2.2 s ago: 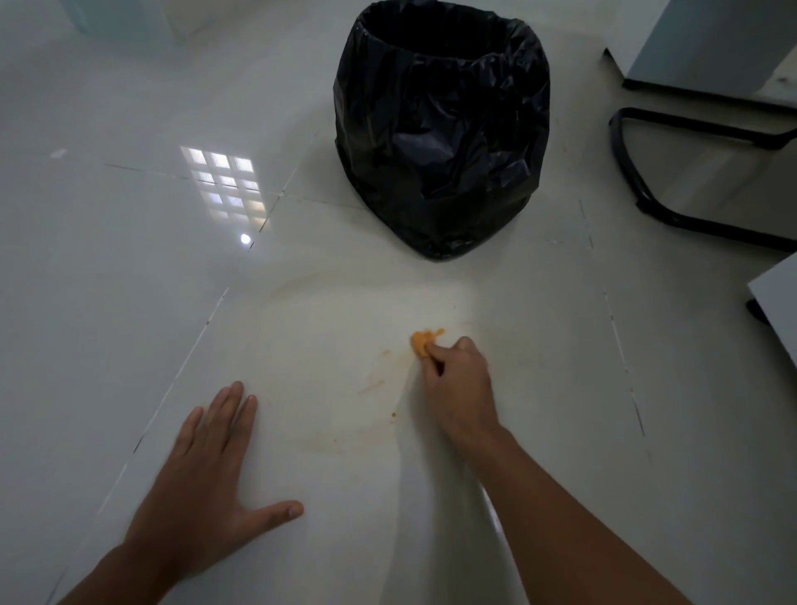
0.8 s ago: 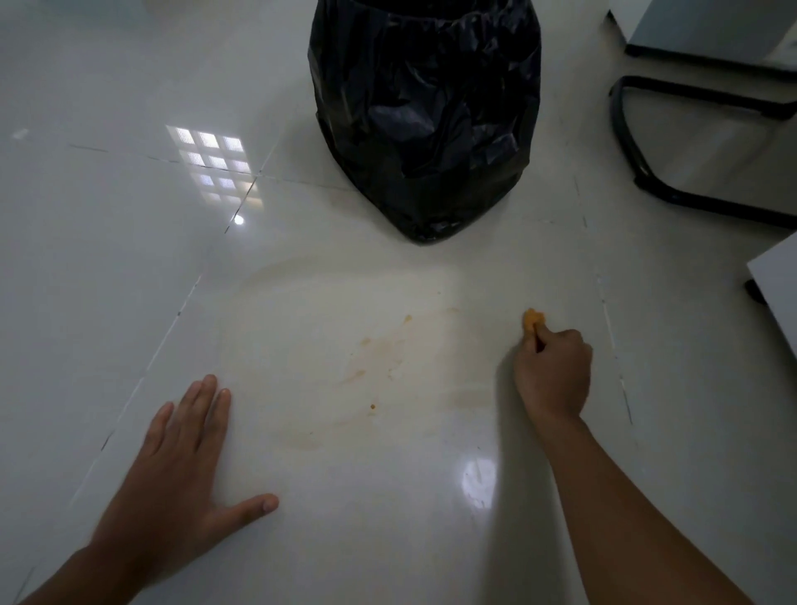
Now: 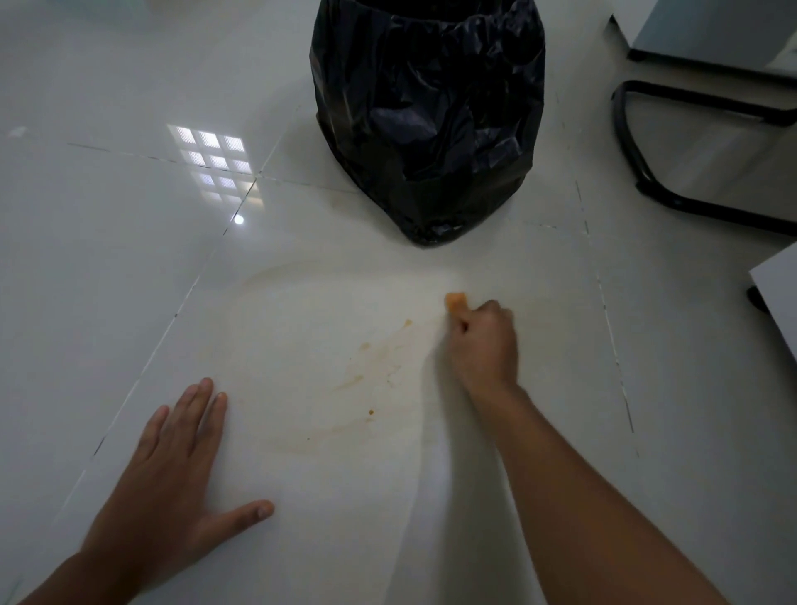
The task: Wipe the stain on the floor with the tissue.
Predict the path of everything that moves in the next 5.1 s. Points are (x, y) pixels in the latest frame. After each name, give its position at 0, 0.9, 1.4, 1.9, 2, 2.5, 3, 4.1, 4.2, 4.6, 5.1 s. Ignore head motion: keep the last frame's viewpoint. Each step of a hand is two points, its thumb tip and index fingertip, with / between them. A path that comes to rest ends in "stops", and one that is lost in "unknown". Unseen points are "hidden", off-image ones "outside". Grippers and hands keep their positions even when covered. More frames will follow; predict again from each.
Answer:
crumpled orange-stained tissue: (457, 304) (399, 307) (392, 330) (416, 342) (395, 355) (462, 309) (371, 318) (407, 384) (386, 395) (353, 427) (328, 444)
right hand: (458, 301)/(469, 322) (414, 315)/(412, 300) (393, 328)/(390, 329) (413, 347)/(409, 328) (393, 367)/(386, 341) (465, 319)/(462, 312) (373, 315)/(372, 315) (410, 386)/(408, 366) (382, 403)/(385, 377) (362, 430)/(350, 396) (321, 454)/(329, 438)

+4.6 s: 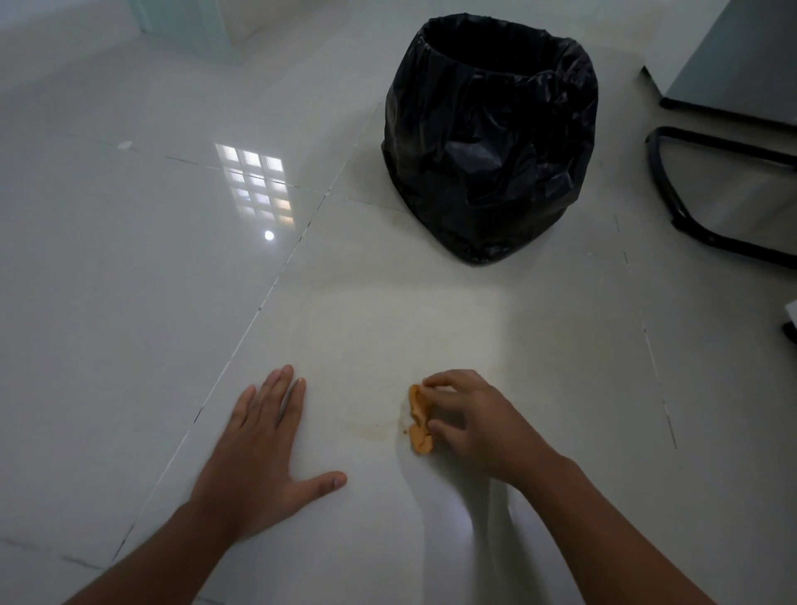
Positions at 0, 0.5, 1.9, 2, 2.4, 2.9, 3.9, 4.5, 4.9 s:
crumpled orange-stained tissue: (420, 418) (399, 431) (307, 365) (301, 353) (301, 319) (288, 303) (415, 355) (550, 397) (485, 387)
left hand: (342, 473)/(299, 389) (342, 473)/(299, 386) (312, 414)/(261, 327) (307, 394)/(253, 318) (313, 407)/(265, 326) (315, 406)/(266, 331) (320, 426)/(276, 344) (329, 451)/(282, 372) (324, 450)/(282, 373)
right hand: (428, 421)/(416, 390) (395, 438)/(397, 427) (314, 395)/(303, 368) (307, 377)/(301, 355) (324, 338)/(310, 319) (306, 328)/(292, 299) (424, 398)/(414, 368) (545, 394)/(546, 398) (487, 401)/(479, 378)

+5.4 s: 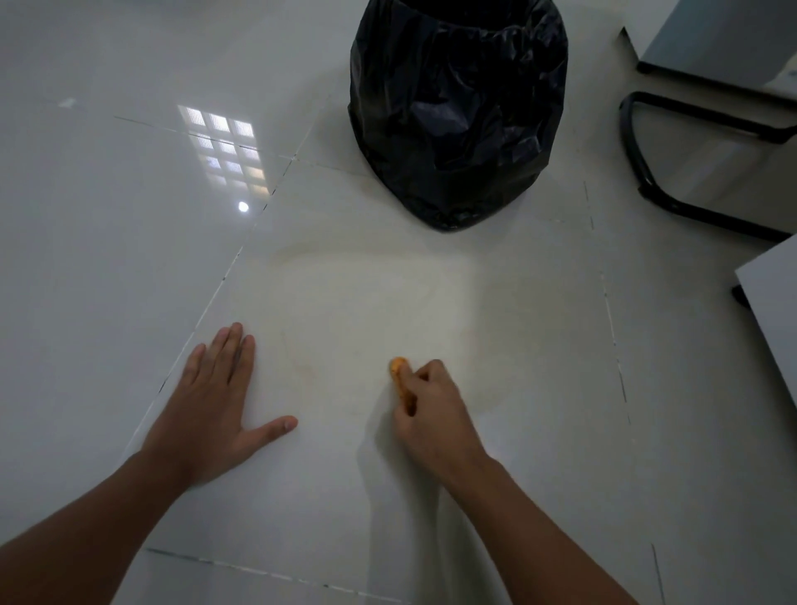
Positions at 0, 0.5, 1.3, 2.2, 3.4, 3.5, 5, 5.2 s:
crumpled orange-stained tissue: (401, 377) (529, 368) (377, 399) (297, 379) (349, 226) (353, 226) (263, 317) (265, 380)
left hand: (291, 416)/(247, 345) (291, 417)/(247, 346) (281, 451)/(246, 344) (279, 433)/(227, 340) (273, 398)/(229, 307) (272, 399)/(230, 310) (267, 454)/(219, 354) (269, 461)/(219, 359)
right hand: (403, 390)/(397, 371) (525, 364)/(521, 364) (378, 407)/(378, 394) (302, 423)/(296, 375) (348, 238)/(355, 221) (346, 238)/(355, 221) (268, 336)/(263, 304) (279, 398)/(263, 361)

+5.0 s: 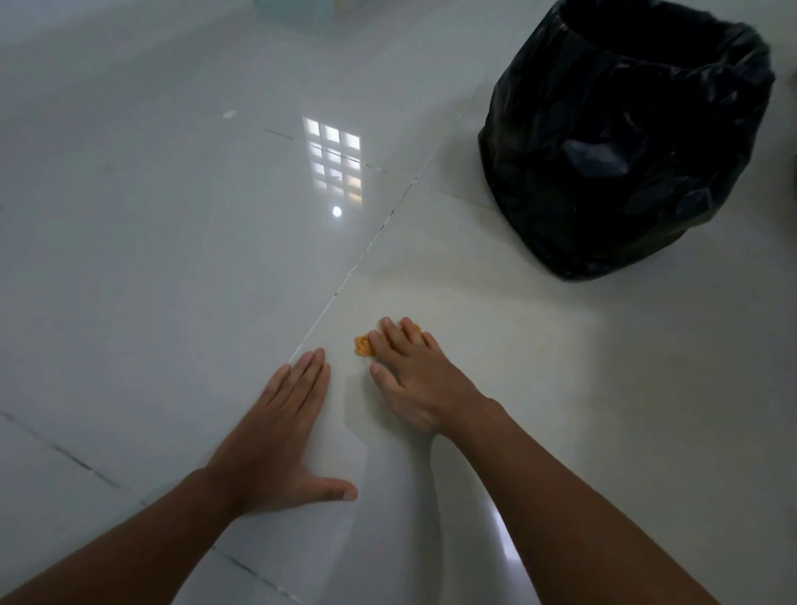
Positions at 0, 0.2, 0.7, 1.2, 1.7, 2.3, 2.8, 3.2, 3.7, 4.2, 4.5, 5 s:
crumpled orange-stained tissue: (371, 342) (367, 410) (479, 507) (387, 460) (519, 340) (477, 459) (505, 525) (642, 498) (624, 487) (567, 452) (636, 392) (637, 339)
left hand: (357, 490)/(324, 370) (358, 498)/(323, 376) (380, 522)/(355, 388) (354, 508)/(323, 371) (363, 458)/(324, 349) (369, 444)/(326, 353) (386, 507)/(343, 379) (395, 511)/(348, 389) (395, 513)/(348, 389) (394, 512)/(347, 395) (394, 510)/(347, 399) (392, 512)/(346, 402)
right hand: (374, 363)/(371, 327) (379, 434)/(367, 389) (502, 555)/(485, 483) (381, 526)/(372, 445) (518, 356)/(530, 330) (465, 500)/(474, 432) (503, 586)/(491, 511) (614, 528)/(650, 478) (623, 520)/(628, 470) (560, 493)/(575, 437) (608, 401)/(632, 376) (635, 344)/(644, 330)

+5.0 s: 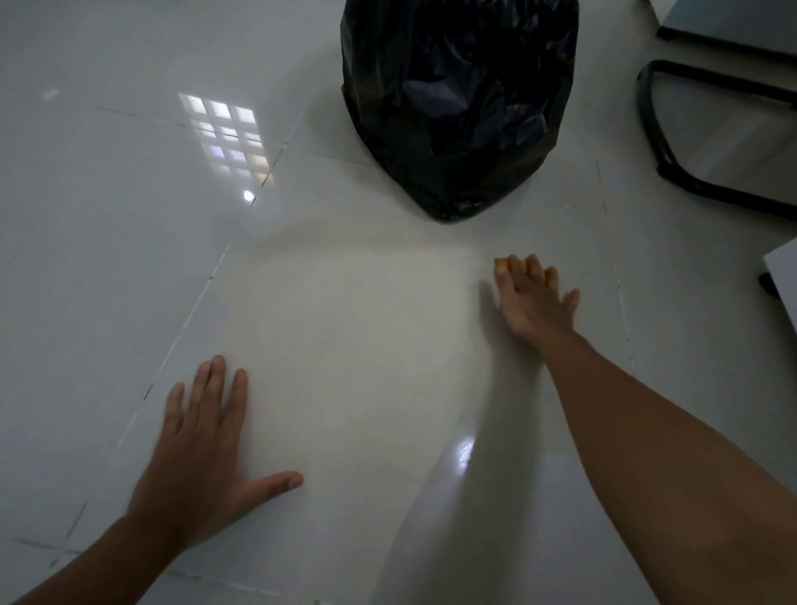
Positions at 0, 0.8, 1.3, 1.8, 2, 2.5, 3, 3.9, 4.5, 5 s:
crumpled orange-stained tissue: (506, 266) (363, 409) (243, 313) (377, 246) (387, 278) (278, 340) (443, 403) (391, 466) (389, 441) (531, 436)
left hand: (296, 474)/(238, 384) (281, 467)/(212, 365) (279, 462)/(217, 377) (274, 456)/(219, 376) (274, 453)/(218, 374) (277, 472)/(215, 371) (277, 472)/(216, 374) (276, 467)/(215, 375) stops
right hand: (501, 270)/(513, 256) (368, 437)/(348, 395) (238, 331)/(227, 305) (369, 258)/(371, 234) (377, 288)/(382, 265) (269, 363)/(258, 336) (444, 414)/(431, 403) (390, 472)/(410, 476) (398, 439)/(398, 436) (540, 445)/(541, 440)

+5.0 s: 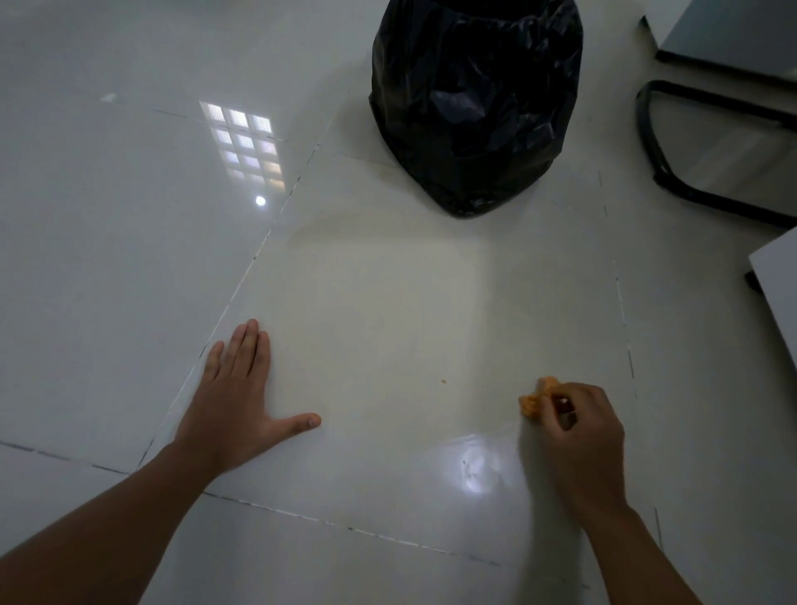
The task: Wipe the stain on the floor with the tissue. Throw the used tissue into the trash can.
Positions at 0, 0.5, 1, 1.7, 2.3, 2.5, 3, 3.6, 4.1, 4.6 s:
crumpled orange-stained tissue: (538, 398) (439, 382) (495, 378) (495, 352) (420, 397) (463, 359) (484, 356) (473, 311) (544, 138) outside
left hand: (316, 415)/(261, 341) (317, 416)/(262, 340) (316, 415)/(262, 340) (316, 415)/(262, 339) (315, 415)/(261, 337) (315, 414)/(261, 336) (315, 415)/(262, 338) (364, 329)/(346, 273) (462, 122)/(449, 101) outside
right hand: (546, 406)/(547, 401) (441, 381)/(437, 383) (504, 374)/(496, 373) (492, 353)/(494, 354) (417, 400)/(415, 398) (464, 364)/(458, 363) (490, 359)/(487, 345) (474, 313)/(474, 300) (547, 137)/(549, 120) outside

